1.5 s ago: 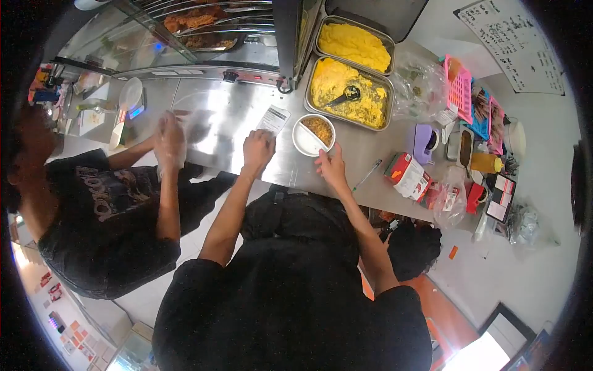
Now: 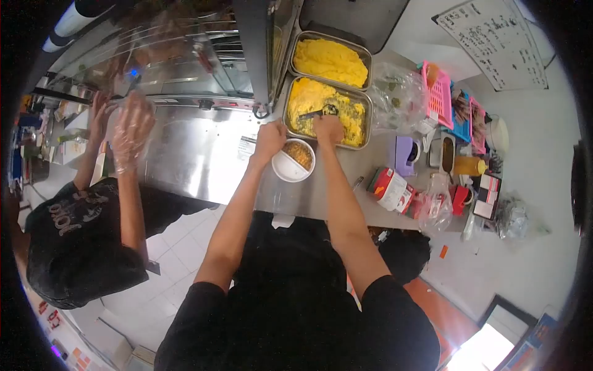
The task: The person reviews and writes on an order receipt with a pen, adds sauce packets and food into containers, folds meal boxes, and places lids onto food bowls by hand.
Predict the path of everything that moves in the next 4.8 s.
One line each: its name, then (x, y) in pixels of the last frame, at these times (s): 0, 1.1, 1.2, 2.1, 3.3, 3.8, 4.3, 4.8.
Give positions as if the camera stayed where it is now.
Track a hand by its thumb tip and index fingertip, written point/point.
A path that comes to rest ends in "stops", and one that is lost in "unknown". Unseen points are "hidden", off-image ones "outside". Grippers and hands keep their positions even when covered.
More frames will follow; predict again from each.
white divided food bowl: (293, 160) (293, 160) (293, 160) (293, 160) (293, 160) (293, 160) (293, 160) (306, 163)
black serving spoon: (323, 112) (300, 104) (300, 111) (327, 112) (315, 93) (298, 125) (329, 117) (321, 166)
scoop of scrambled egg: hidden hidden hidden hidden hidden hidden (321, 112) (312, 159)
left hand: (283, 127)/(283, 119) (286, 127)/(284, 120) (285, 126)/(284, 121) (288, 130)/(284, 130) (288, 131)/(284, 129) (287, 130)/(285, 125) (274, 151)/(274, 145) (286, 168)/(287, 163)
right hand: (314, 114)/(321, 124) (311, 114)/(310, 114) (311, 121)/(310, 121) (333, 115)/(332, 113) (317, 106)/(315, 105) (312, 130)/(311, 129) (337, 118)/(341, 127) (323, 172)/(323, 170)

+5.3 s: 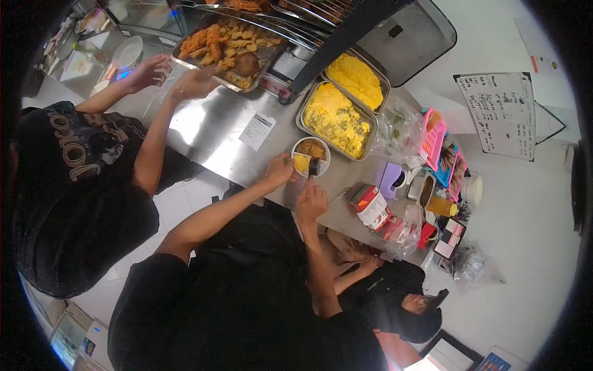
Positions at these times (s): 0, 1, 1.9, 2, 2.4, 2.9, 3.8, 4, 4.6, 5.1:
black serving spoon: (313, 170) (323, 118) stops
green leaf garnish: hidden hidden (409, 135) (396, 142) (308, 172) (303, 171) (315, 171) stops
left hand: (292, 159)/(292, 156) (250, 139)/(250, 133) (230, 181)/(232, 176) (267, 172)/(265, 162) (310, 170)/(308, 167) (299, 171)/(300, 167) (291, 168)/(292, 161) (270, 170)/(273, 164) (240, 168)/(237, 172) (235, 156)/(232, 140)
right hand: (308, 185)/(311, 177) (361, 138)/(357, 137) (411, 138)/(413, 133) (399, 148)/(402, 141) (320, 177)/(317, 170) (308, 168)/(308, 162) (319, 174)/(316, 169) (321, 178)/(318, 171) (325, 214)/(326, 229) (334, 203)/(343, 201)

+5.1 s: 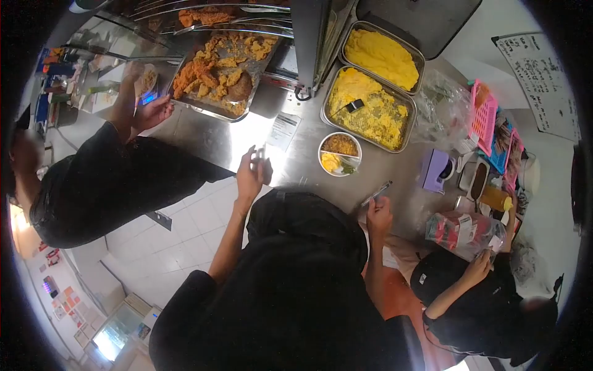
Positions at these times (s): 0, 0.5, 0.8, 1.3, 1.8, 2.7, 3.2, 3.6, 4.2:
white order receipt: (283, 132) (283, 131) (283, 131) (283, 131) (282, 132) (288, 142) (401, 190) (392, 176) (388, 181)
green-tipped pen: (375, 194) (378, 195) (369, 197) (366, 215) (349, 226) (394, 211) (434, 196) (484, 156) hidden
left hand: (260, 162)/(254, 147) (275, 144)/(274, 120) (274, 144)/(273, 120) (274, 145)/(272, 123) (274, 142)/(274, 121) (285, 158)/(279, 134) (394, 200)/(401, 182) (384, 185)/(391, 169) (377, 189)/(383, 176)
right hand: (372, 200)/(382, 198) (374, 197)/(382, 189) (366, 198)/(364, 193) (367, 207)/(368, 206) (350, 222)/(351, 220) (387, 211)/(389, 204) (425, 193)/(422, 190) (480, 148)/(476, 150) (497, 124)/(503, 127)

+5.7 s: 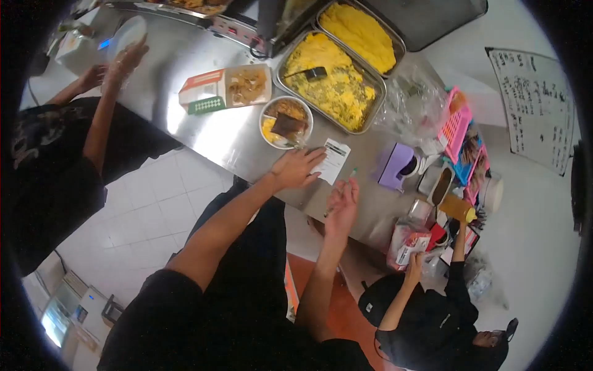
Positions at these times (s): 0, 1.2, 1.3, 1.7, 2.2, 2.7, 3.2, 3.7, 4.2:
green-tipped pen: (343, 190) (337, 192) (335, 192) (333, 194) (333, 198) (325, 195) (332, 200) (331, 169) (331, 169)
left hand: (318, 174)/(325, 153) (317, 171)/(326, 144) (317, 171)/(326, 144) (317, 171)/(327, 144) (317, 172)/(326, 145) (315, 173)/(326, 144) (313, 173)/(324, 145) (316, 176)/(328, 151) (256, 192)/(258, 184)
right hand: (351, 189)/(350, 176) (331, 174)/(334, 176) (328, 175)/(332, 177) (325, 177)/(329, 178) (327, 180)/(331, 181) (319, 178)/(323, 180) (328, 182)/(331, 183) (333, 204)/(336, 195) (399, 197)/(402, 193)

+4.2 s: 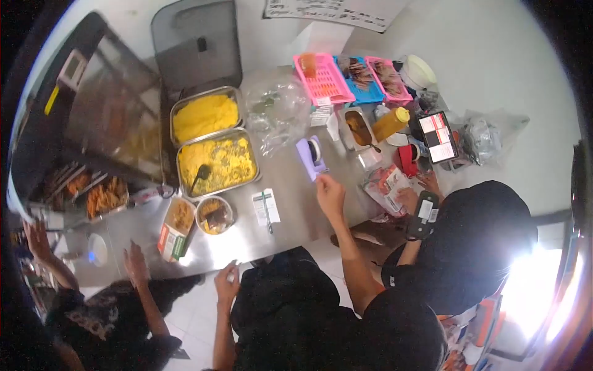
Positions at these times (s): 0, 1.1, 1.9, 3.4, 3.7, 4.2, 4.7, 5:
clear plastic lid: hidden hidden hidden hidden (446, 76) (336, 65) (161, 247) (115, 292)
clear plastic lid: hidden hidden hidden hidden (446, 76) (336, 65) (163, 247) (116, 292)
left hand: (236, 268)/(234, 262) (124, 253)/(132, 244) (124, 257)/(128, 244) unknown
right hand: (318, 180)/(318, 176) (251, 229)/(252, 226) (369, 133)/(368, 133) unknown

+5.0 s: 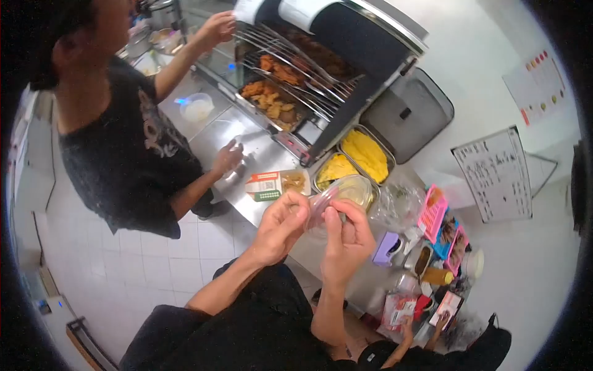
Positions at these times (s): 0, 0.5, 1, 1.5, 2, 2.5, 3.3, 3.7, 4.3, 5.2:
clear plastic lid: (340, 201) (338, 189) (364, 219) (340, 184) (308, 199) (296, 196) (301, 203) (328, 224) (311, 192) (325, 241)
clear plastic lid: (342, 202) (340, 190) (366, 219) (341, 185) (308, 199) (296, 196) (301, 203) (328, 224) (380, 276) (331, 255)
left hand: (302, 209)/(308, 207) (297, 220)/(303, 209) (320, 250)/(332, 238) (329, 204)/(330, 196) (307, 191)/(307, 182) (299, 199)/(296, 194) (290, 202)/(288, 202) (308, 214)/(303, 217) (292, 187)/(288, 189) (322, 236)/(329, 230)
right hand: (330, 213)/(336, 202) (321, 210)/(325, 197) (346, 240)/(353, 229) (335, 205)/(336, 194) (312, 190)/(304, 192) (302, 198)/(296, 207) (299, 209)/(296, 215) (312, 218)/(310, 223) (390, 289)/(385, 287) (359, 251)/(335, 232)

